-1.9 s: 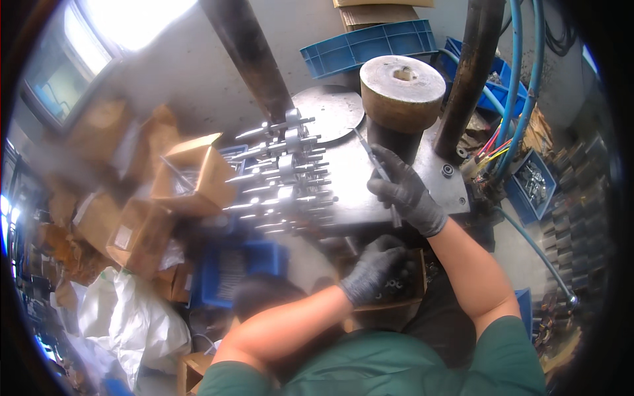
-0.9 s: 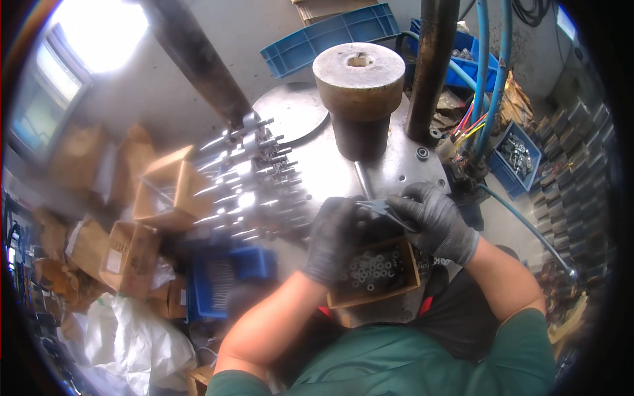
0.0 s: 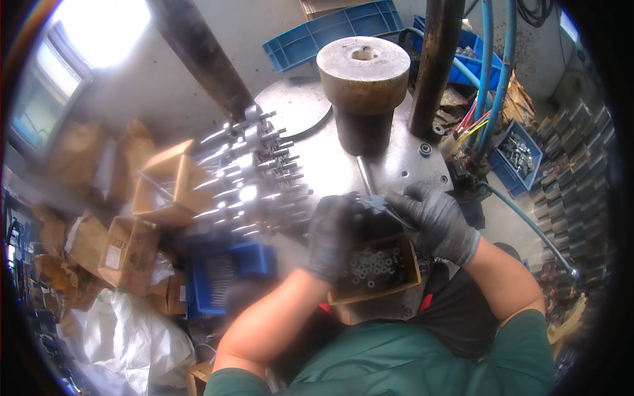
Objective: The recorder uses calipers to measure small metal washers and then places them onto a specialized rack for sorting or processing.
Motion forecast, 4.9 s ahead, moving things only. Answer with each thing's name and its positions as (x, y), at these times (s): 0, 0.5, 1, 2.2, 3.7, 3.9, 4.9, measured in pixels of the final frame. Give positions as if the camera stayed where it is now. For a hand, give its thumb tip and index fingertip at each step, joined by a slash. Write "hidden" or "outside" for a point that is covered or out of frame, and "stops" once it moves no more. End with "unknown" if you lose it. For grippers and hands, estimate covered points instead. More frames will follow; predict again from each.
metal snap-ring pliers: (381, 205) (380, 205) (378, 188) (315, 145) (309, 152) (335, 155) (386, 203)
left hand: (351, 209)/(342, 192) (355, 218)/(348, 192) (345, 203)/(349, 197) (392, 240)/(400, 239) (393, 237)/(400, 232) (382, 226)/(390, 218) (354, 198)/(347, 194)
right hand: (407, 221)/(388, 199) (404, 221)/(387, 199) (397, 210)/(376, 178) (327, 167)/(311, 144) (312, 168)/(306, 152) (347, 184)/(334, 156) (410, 216)/(392, 192)

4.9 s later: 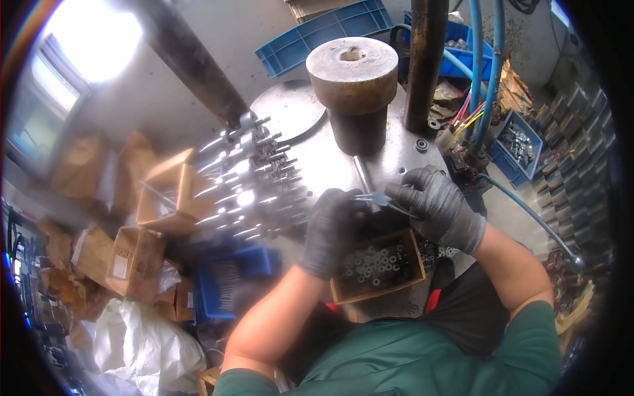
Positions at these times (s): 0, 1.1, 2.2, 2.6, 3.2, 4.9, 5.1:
metal snap-ring pliers: (383, 201) (322, 159) (315, 158) (379, 176) (382, 201) (313, 165) (310, 166)
left hand: (352, 197)/(345, 194) (390, 242)/(398, 234) (395, 240)/(395, 235) (354, 206)/(358, 204) (340, 192)/(355, 199) (384, 285)/(389, 277) (386, 286)/(390, 275)
right hand: (409, 212)/(389, 189) (325, 177)/(312, 162) (315, 169)/(311, 170) (400, 200)/(384, 163) (410, 206)/(388, 190) (319, 177)/(320, 180) (318, 177)/(318, 180)

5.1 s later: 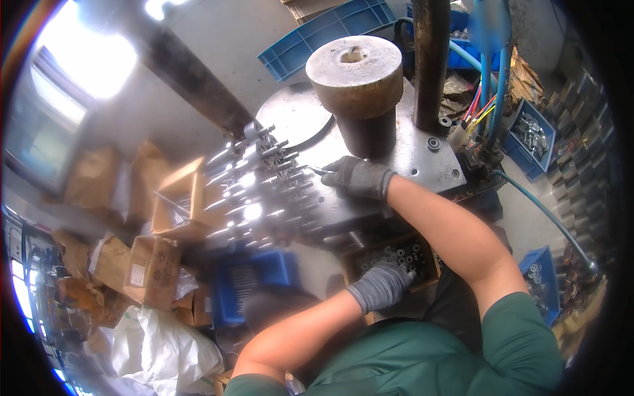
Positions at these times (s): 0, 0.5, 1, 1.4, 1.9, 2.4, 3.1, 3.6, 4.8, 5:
metal snap-ring pliers: (320, 171) (324, 182) (403, 171) (390, 182) stops
left hand: (401, 289)/(405, 278) (403, 285)/(404, 280) (411, 279)/(410, 270) (413, 255)/(415, 239) (395, 213)/(393, 192) (376, 179)/(364, 162) (372, 176)/(361, 166) (374, 176)/(365, 167) (381, 178)/(374, 170) (382, 178)/(373, 170)
right hand: (329, 182)/(329, 185) (316, 175)/(317, 176) (401, 185)/(400, 157) (407, 201)/(399, 175) (455, 266)/(448, 261) (442, 252)/(442, 249) (430, 236)/(428, 234) (405, 258)/(405, 253) stops

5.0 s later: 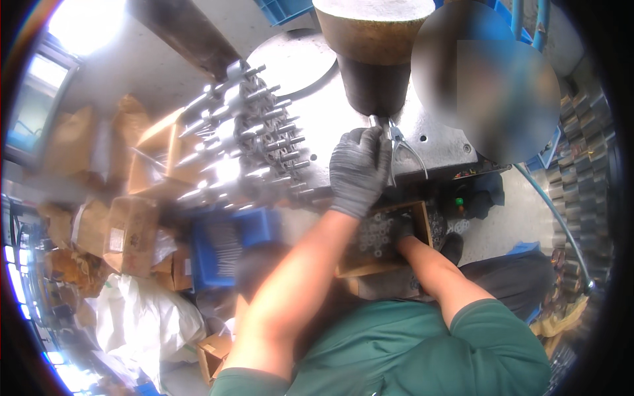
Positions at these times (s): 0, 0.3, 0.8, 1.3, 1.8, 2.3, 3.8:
left hand: (386, 141)/(377, 130) (386, 142)/(377, 130) (386, 142)/(377, 131) (386, 142)/(378, 130) (385, 141)/(377, 130) (384, 137)/(376, 130) (406, 177)/(401, 147)
right hand: (392, 225)/(393, 218) (392, 227)/(394, 216) (380, 248)/(383, 225) (386, 241)/(387, 229) (388, 238)/(391, 230) (387, 240)/(388, 231) (426, 139)/(424, 119)

